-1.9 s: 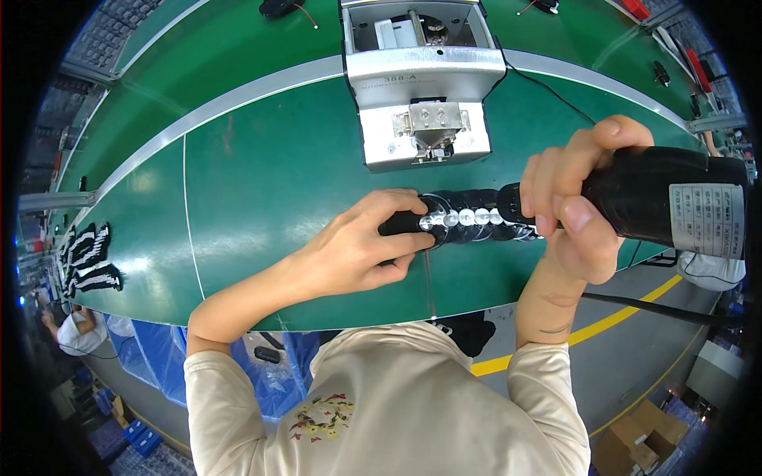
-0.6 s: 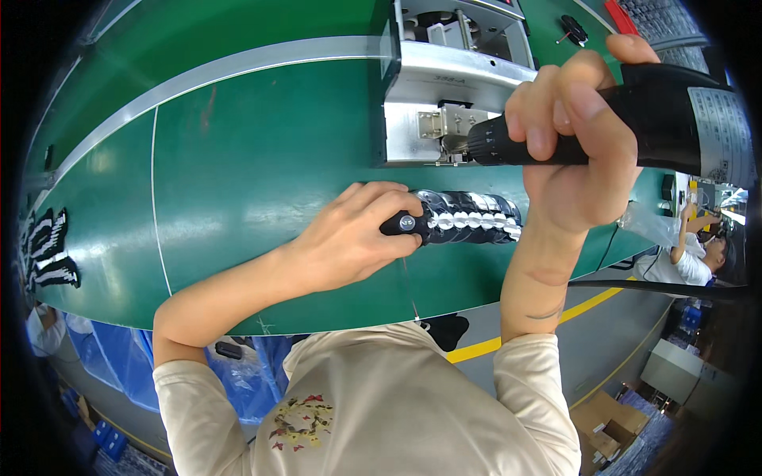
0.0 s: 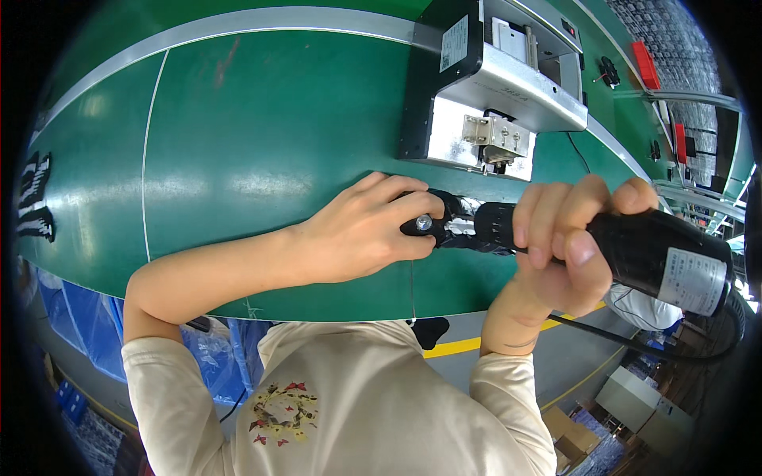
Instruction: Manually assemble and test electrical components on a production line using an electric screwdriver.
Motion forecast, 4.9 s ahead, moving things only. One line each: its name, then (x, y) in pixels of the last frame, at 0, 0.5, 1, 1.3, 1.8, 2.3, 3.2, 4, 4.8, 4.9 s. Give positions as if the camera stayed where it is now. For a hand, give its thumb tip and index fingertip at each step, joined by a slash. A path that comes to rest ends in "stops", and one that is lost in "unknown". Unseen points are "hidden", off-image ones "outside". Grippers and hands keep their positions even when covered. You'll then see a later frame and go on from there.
black electric screwdriver: (607, 244) (591, 236) (645, 239) (644, 173) (596, 276) (563, 317) (644, 259) (629, 175) stops
black plastic component with wire: (424, 221) (424, 221) (424, 221) (424, 222) (425, 224) (426, 224) (328, 174) outside stops
left hand: (411, 251)/(424, 244) (413, 252)/(422, 246) (411, 248)/(424, 242) (404, 248)/(419, 245) (405, 251)/(424, 248) (405, 260)/(424, 250) (280, 144)/(317, 98) (281, 290)/(281, 283) (283, 291)/(281, 281) (285, 285)/(280, 272)
right hand: (577, 246)/(629, 170) (509, 224)/(567, 176) (633, 239)/(686, 178) (636, 152)/(665, 96) (565, 277)/(631, 219) (490, 300)/(559, 275) (638, 247)/(662, 202) (540, 260)/(635, 278) (398, 292)/(498, 253) (395, 293)/(490, 258)

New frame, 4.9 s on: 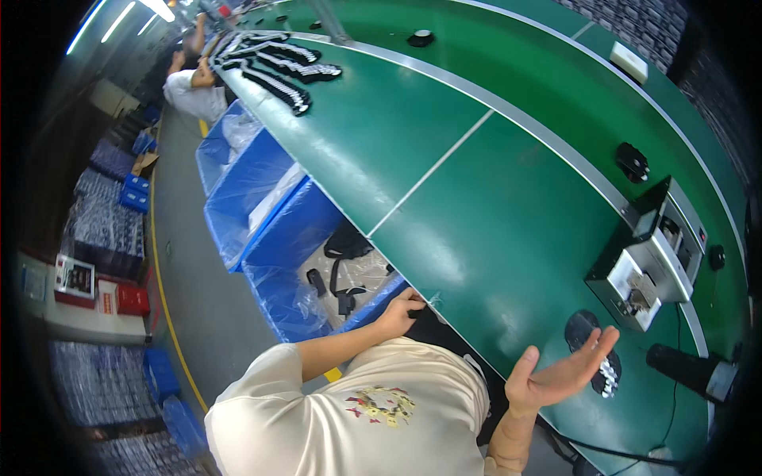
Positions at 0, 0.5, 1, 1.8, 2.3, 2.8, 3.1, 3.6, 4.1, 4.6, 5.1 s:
left hand: (423, 319)/(429, 308) (414, 317)/(422, 309) (418, 332)/(412, 324) (349, 319)/(377, 314) (350, 320)/(377, 315) (363, 323)/(380, 310) (387, 329)/(402, 313) (422, 302)/(421, 289) (417, 303)/(419, 293) (442, 320)/(449, 306) (319, 143)/(313, 131)
right hand: (539, 348)/(610, 343) (521, 347)/(583, 339) (514, 344)/(570, 328) (500, 333)/(543, 307) (502, 331)/(540, 305) (504, 334)/(543, 308) (503, 336)/(542, 311) (498, 337)/(537, 311) (502, 339)/(543, 315) (485, 324)/(516, 292) (439, 229)/(450, 184)

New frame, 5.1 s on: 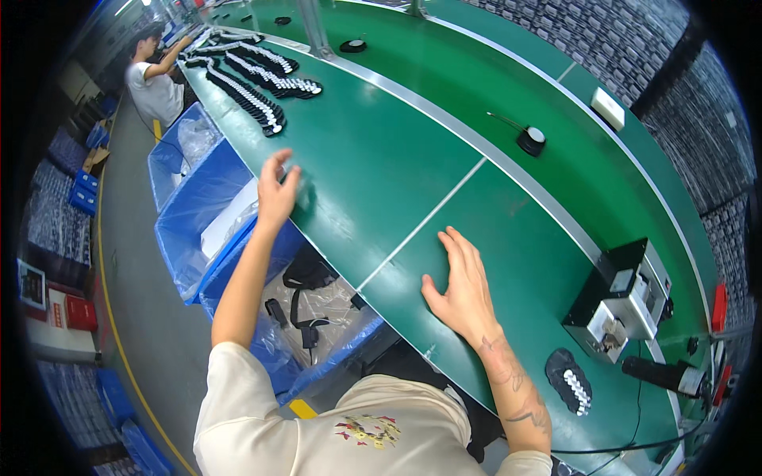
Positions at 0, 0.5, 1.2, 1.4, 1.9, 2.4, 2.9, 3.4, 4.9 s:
long row of black and white discs: (244, 98) (244, 98) (244, 94) (245, 96) (256, 107) (271, 117) (276, 138) (308, 174) (484, 318)
black plastic component with wire: (531, 140) (531, 140) (531, 140) (531, 140) (531, 140) (531, 140) (531, 140) (531, 140) (631, 240)
left hand: (293, 170)/(286, 155) (239, 128)/(233, 112) (236, 120)/(232, 109) (238, 119)/(233, 111) (239, 113)/(234, 111) (239, 111)/(235, 110) (237, 98)/(222, 111) (262, 106)/(238, 110) (613, 250)/(632, 236)
right hand: (429, 278)/(444, 235) (293, 185)/(317, 137) (267, 133)/(285, 103) (272, 133)/(289, 104) (289, 146)/(304, 115) (308, 163)/(325, 129) (338, 195)/(357, 158) (380, 248)/(400, 206) (506, 385)/(526, 351)

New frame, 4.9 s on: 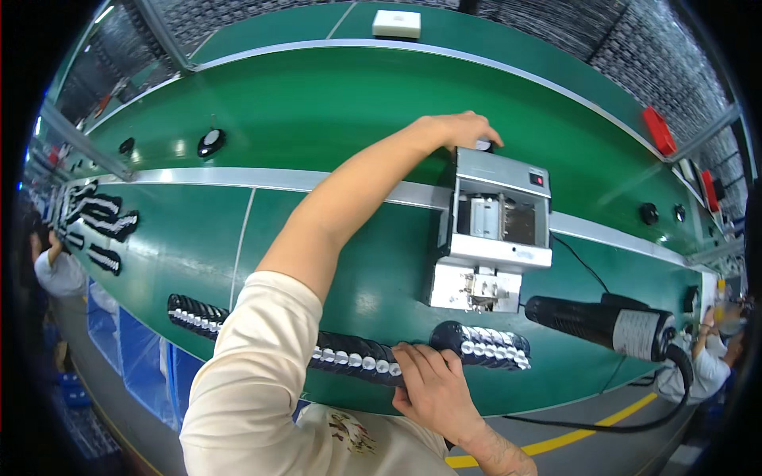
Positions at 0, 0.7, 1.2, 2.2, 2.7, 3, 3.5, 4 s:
short row of black and white discs: (481, 345) (481, 345) (481, 345) (481, 345) (476, 345) (471, 343) (468, 349) (453, 359)
long row of black and white discs: (321, 352) (293, 346) (330, 357) (316, 354) (317, 349) (314, 348) (312, 349) (318, 351)
black plastic component with wire: (482, 145) (229, 125) (180, 184) (190, 200) stops
black plastic component with wire: (211, 143) (232, 141) (182, 195) (193, 206) stops
left hand: (475, 165)/(494, 134) (241, 130)/(225, 116) (198, 187)/(181, 162) (391, 386)/(440, 359) (401, 390)/(437, 376) (404, 389)/(431, 368) (401, 382)/(417, 351) (416, 375)/(431, 337)
right hand: (406, 388)/(401, 351) (409, 388)/(403, 349) (608, 432)/(623, 401) (478, 378)/(499, 335) (480, 375)/(488, 327) (469, 365)/(471, 317) (466, 367)/(463, 323) (449, 378)/(441, 327)

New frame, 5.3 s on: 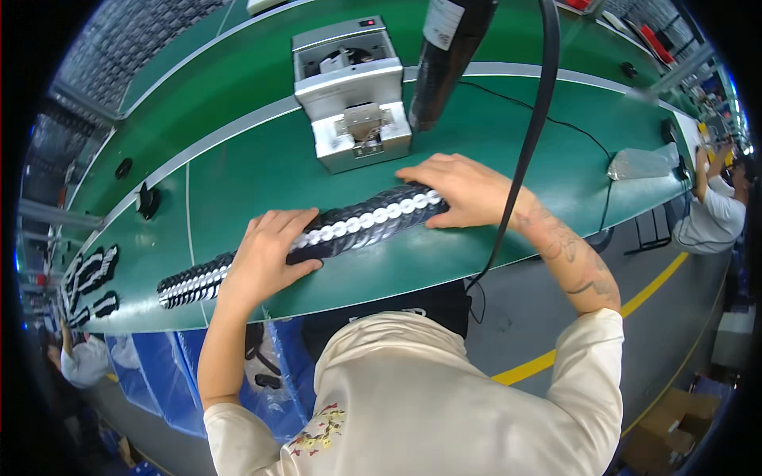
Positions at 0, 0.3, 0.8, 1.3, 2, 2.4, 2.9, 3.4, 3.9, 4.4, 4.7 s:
short row of black and white discs: (426, 200) (468, 178) (539, 156) (566, 152) (583, 154) stops
long row of black and white discs: (312, 237) (317, 227) (381, 198) (404, 194) (461, 175) (470, 167) (460, 170) (484, 167) (498, 149) (434, 184) (434, 184)
left hand: (314, 266)/(315, 212) (273, 264)/(266, 216) (263, 261)/(258, 213) (286, 253)/(281, 203) (348, 234)/(343, 189) (358, 230)/(354, 181) (347, 233)/(347, 168) (377, 225)/(396, 157) (414, 209)/(433, 148) (305, 228)/(298, 189) (197, 150)/(181, 131)
right hand: (430, 221)/(400, 175) (475, 199)/(450, 152) (549, 172)/(530, 133) (581, 166)/(570, 127) (563, 235)/(589, 203) (550, 220)/(569, 204) (508, 206)/(510, 202) (436, 232)/(441, 229) (516, 184)/(516, 182) (543, 248)/(549, 242) (399, 256)/(407, 227)

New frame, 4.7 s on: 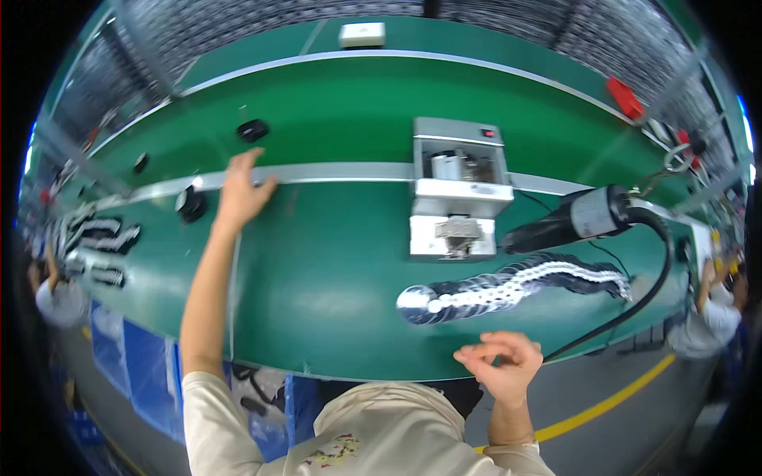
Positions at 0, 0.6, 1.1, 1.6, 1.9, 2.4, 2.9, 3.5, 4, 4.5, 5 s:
black electric screwdriver: (574, 221) (574, 221) (567, 198) (579, 194) (575, 203) (556, 193) (550, 196) (591, 224) (584, 227) (571, 200) (590, 222)
black plastic component with wire: (251, 130) (267, 133) (276, 201) (277, 236) (277, 236) (288, 257) (304, 271) (409, 304) (415, 303) (409, 312) (418, 298)
left hand: (268, 176)/(255, 150) (269, 136)/(263, 125) (276, 171)/(258, 175) (258, 199)/(255, 194) (246, 254)/(255, 232) (272, 277)/(272, 239) (281, 286)/(286, 264) (387, 330)/(398, 320) (393, 329)/(407, 320) (390, 329)/(399, 322) (414, 326)/(418, 320)
right hand: (462, 356)/(478, 336) (524, 258)/(597, 248) (500, 221)/(568, 174) (502, 211)/(520, 176) (499, 225)/(521, 175) (494, 239)/(515, 189) (497, 248)/(511, 202) (521, 258)/(522, 206) (510, 252)/(523, 215) (518, 251)/(536, 211) (594, 241)/(572, 168)

